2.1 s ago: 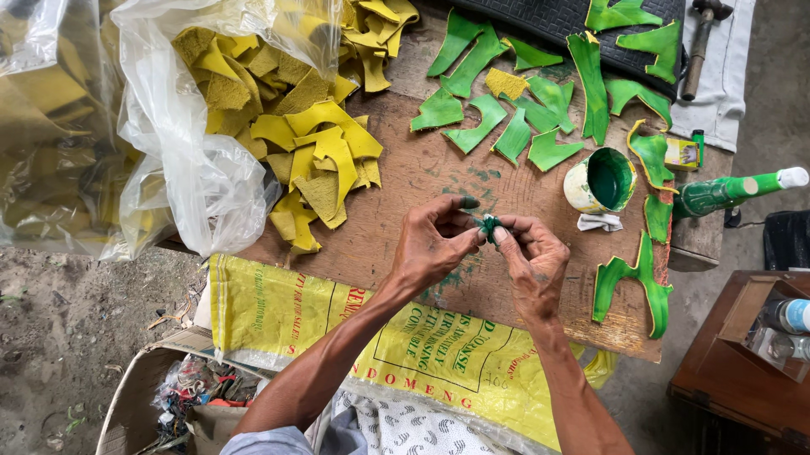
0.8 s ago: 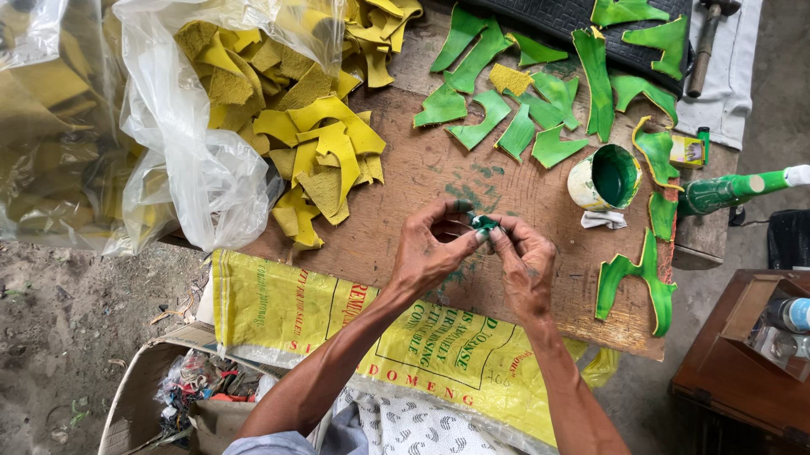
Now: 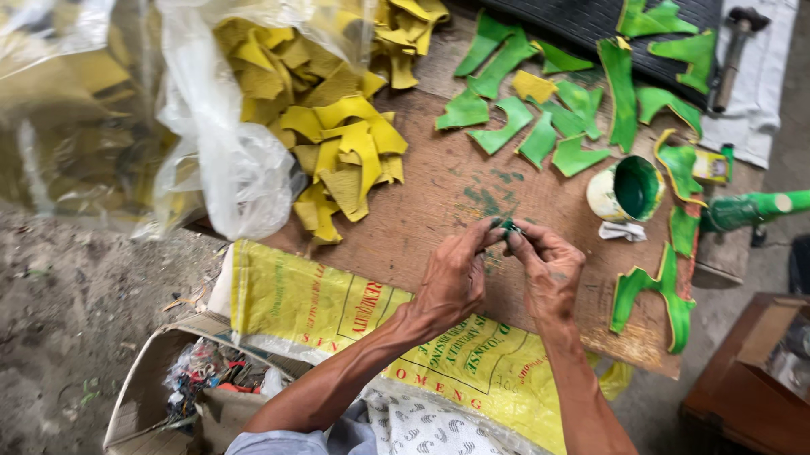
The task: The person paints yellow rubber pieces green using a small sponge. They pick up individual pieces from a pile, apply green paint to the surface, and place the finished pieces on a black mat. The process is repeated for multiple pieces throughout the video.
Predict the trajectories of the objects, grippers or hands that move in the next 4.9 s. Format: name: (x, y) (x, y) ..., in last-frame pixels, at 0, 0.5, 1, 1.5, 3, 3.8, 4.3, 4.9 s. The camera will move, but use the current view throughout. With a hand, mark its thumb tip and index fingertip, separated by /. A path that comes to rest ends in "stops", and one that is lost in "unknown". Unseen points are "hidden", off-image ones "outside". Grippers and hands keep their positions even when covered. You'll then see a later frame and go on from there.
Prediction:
small green paint-soaked sponge: (505, 226) (514, 234) (527, 237) (520, 232) (473, 228) (477, 232) (470, 195) (459, 191)
notched rubber piece with a wide end: hidden hidden hidden (427, 219) (428, 214) (449, 235) (449, 237) (467, 266)
yellow rubber piece with a pointed tail: (358, 147) (358, 147) (402, 177) (451, 242) (441, 236) (342, 153) stops
curved yellow rubber piece: (367, 119) (367, 119) (397, 159) (446, 215) (439, 208) (450, 222) (443, 214) (437, 229)
left hand: (478, 254)/(492, 220) (366, 204)/(353, 187) (406, 221)/(401, 216) (447, 288)/(441, 285) (430, 250)/(429, 249) (414, 211)/(425, 187) (424, 215)/(427, 178) (432, 223)/(437, 202)
right hand: (509, 236)/(512, 221) (522, 237)/(520, 228) (538, 238)/(535, 230) (522, 236)/(523, 228) (478, 229)/(479, 223) (486, 233)/(485, 225) (477, 196)/(476, 193) (464, 192)/(465, 188)

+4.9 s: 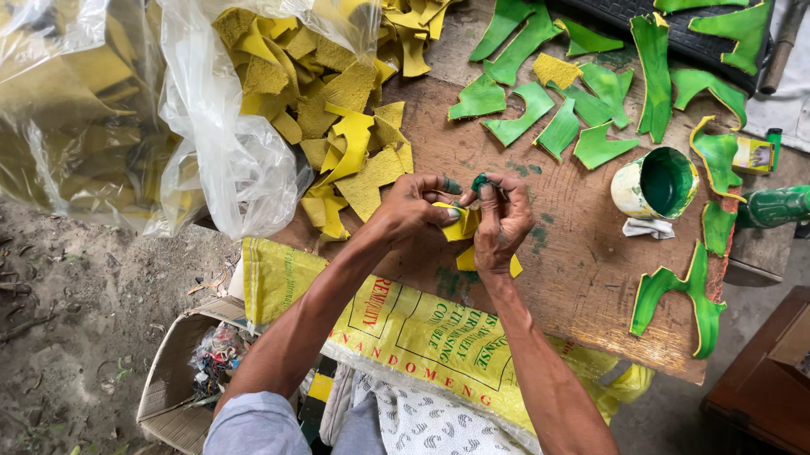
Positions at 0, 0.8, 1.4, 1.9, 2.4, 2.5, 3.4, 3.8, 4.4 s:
small green paint-soaked sponge: (481, 183) (536, 244) (561, 244) (547, 275) (543, 274) (542, 273) (535, 270) (529, 268) (528, 256)
crumpled white rag: (648, 229) (648, 229) (648, 229) (648, 229) (600, 236) (591, 237) (513, 249) (507, 249) (456, 176)
notched rubber piece with a wide end: (487, 262) (494, 233) (486, 230) (495, 251) (464, 237) (464, 237) (493, 244) stops
curved yellow rubber piece: (457, 221) (371, 175) stops
left hand: (453, 215)/(460, 193) (477, 250)/(488, 219) (513, 300)/(506, 258) (515, 250)/(517, 218) (632, 266)/(630, 258) (628, 264)/(628, 256) (503, 257)/(505, 252) (498, 252)/(491, 251) (455, 195)/(459, 188)
right hand: (486, 185)/(488, 180) (546, 240)/(547, 234) (570, 248)/(570, 243) (548, 279)/(545, 276) (519, 298)/(514, 291) (517, 298)/(512, 289) (541, 273)/(540, 268) (534, 269)/(532, 265) (537, 255)/(533, 249)

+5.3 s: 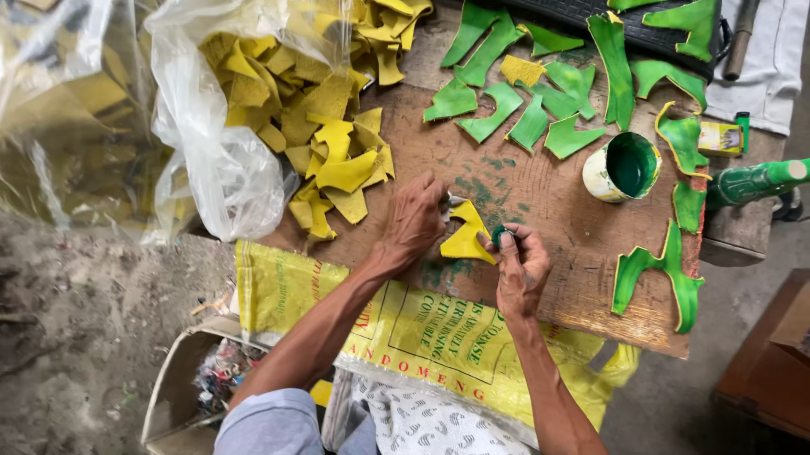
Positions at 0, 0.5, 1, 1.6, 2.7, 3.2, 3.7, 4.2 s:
small green paint-soaked sponge: (500, 235) (493, 226) (513, 224) (511, 225) (497, 214) (498, 206) (495, 208) (556, 209)
crumpled white rag: (451, 202) (436, 214) (482, 209) hidden (466, 214) (450, 220) (388, 197) (380, 196)
left hand: (434, 202)/(432, 201) (434, 210)/(429, 208) (469, 212)/(471, 216) (455, 249)/(452, 247) (458, 217)/(456, 208) (452, 215)/(445, 198) (378, 182)/(380, 180) (444, 239)/(455, 214)
right hand: (505, 234)/(503, 230) (501, 226)/(502, 219) (518, 226)/(521, 220) (515, 225)/(518, 220) (500, 213)/(503, 209) (502, 208)/(503, 203) (498, 207)/(500, 203) (561, 213)/(569, 201)

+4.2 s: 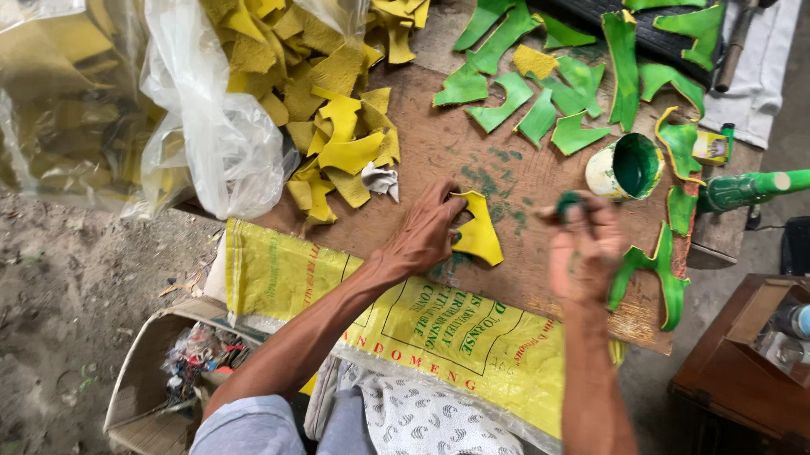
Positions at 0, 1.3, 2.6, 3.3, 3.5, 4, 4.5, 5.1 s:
small green paint-soaked sponge: (568, 205) (637, 175) (496, 206) (500, 254) (496, 247) (486, 230) (490, 232) hidden
left hand: (449, 231)/(462, 206) (459, 240)/(482, 203) (458, 241)/(474, 196) (458, 238)/(476, 191) (451, 239)/(477, 194) (454, 236)/(479, 199) (453, 247)/(483, 199) (458, 206)/(476, 192)
right hand: (574, 208)/(581, 198) (637, 178)/(639, 172) (497, 210)/(497, 205) (507, 245)/(500, 251) (508, 246)/(501, 253) (493, 234)/(490, 237) (485, 231)/(487, 229) (485, 237)/(478, 246)

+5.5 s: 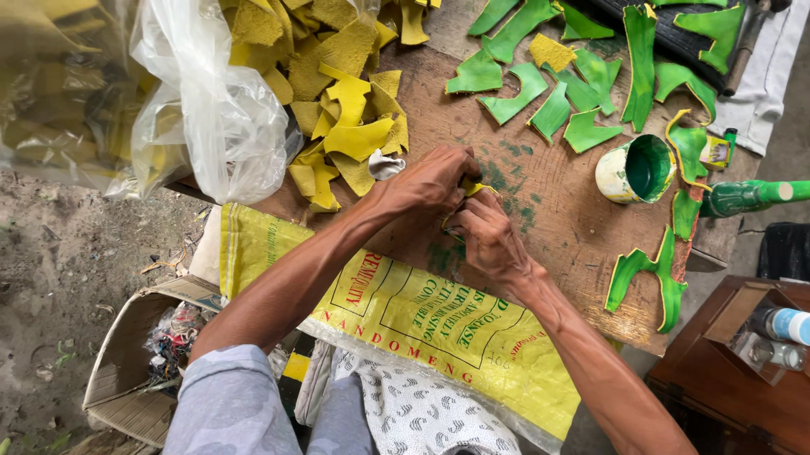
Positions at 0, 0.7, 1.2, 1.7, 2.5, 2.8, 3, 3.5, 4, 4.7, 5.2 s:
small green paint-soaked sponge: hidden (465, 226) (489, 233) (515, 241) (489, 242) (505, 219) (516, 203) hidden hidden hidden (476, 236)
notched rubber piece with a wide end: (471, 198) (470, 209) (482, 222) (477, 236) (473, 230) (475, 228) (474, 231) (475, 228) (473, 230) (464, 227) (465, 222)
left hand: (454, 189)/(469, 180) (454, 189)/(467, 182) (459, 192)/(476, 182) (473, 273)/(461, 198) (446, 250)/(449, 204) (447, 250)/(449, 209) (445, 252)/(447, 216) stops
right hand: (466, 227)/(459, 230) (460, 218)/(461, 220) (497, 254)/(487, 265) (517, 246)/(519, 237) (497, 246)/(497, 243) (514, 226)/(513, 226) (518, 204)/(516, 206) (513, 235)/(510, 236) (525, 199)/(522, 204) (485, 234)/(483, 238) (477, 238)/(475, 231)

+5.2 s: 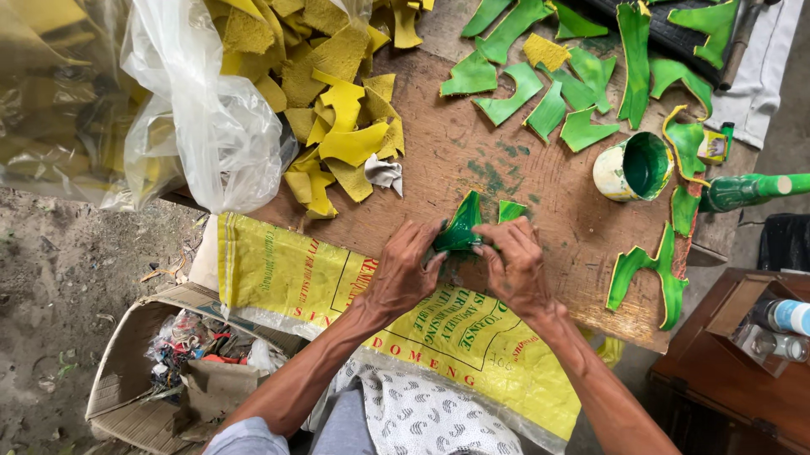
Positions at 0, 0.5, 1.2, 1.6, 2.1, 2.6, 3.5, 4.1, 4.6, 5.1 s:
small green paint-soaked sponge: (477, 241) (493, 231) (515, 216) hidden hidden hidden hidden hidden hidden hidden
left hand: (443, 257)/(443, 223) (445, 259)/(444, 219) (441, 214)/(485, 178) (444, 213)/(476, 186) (434, 205)/(474, 191) (439, 202)/(474, 189) (432, 195)/(462, 160) (438, 208)/(474, 185) (428, 211)/(470, 196) (431, 213)/(463, 201)
right hand: (478, 243)/(476, 235) (470, 221)/(470, 225) (513, 215)/(515, 210) (490, 228)/(487, 231) (480, 233)/(471, 240) (474, 225)/(465, 233) (472, 209)/(465, 212) (468, 236)/(459, 240) (475, 250)/(470, 254) (488, 240)/(476, 249)

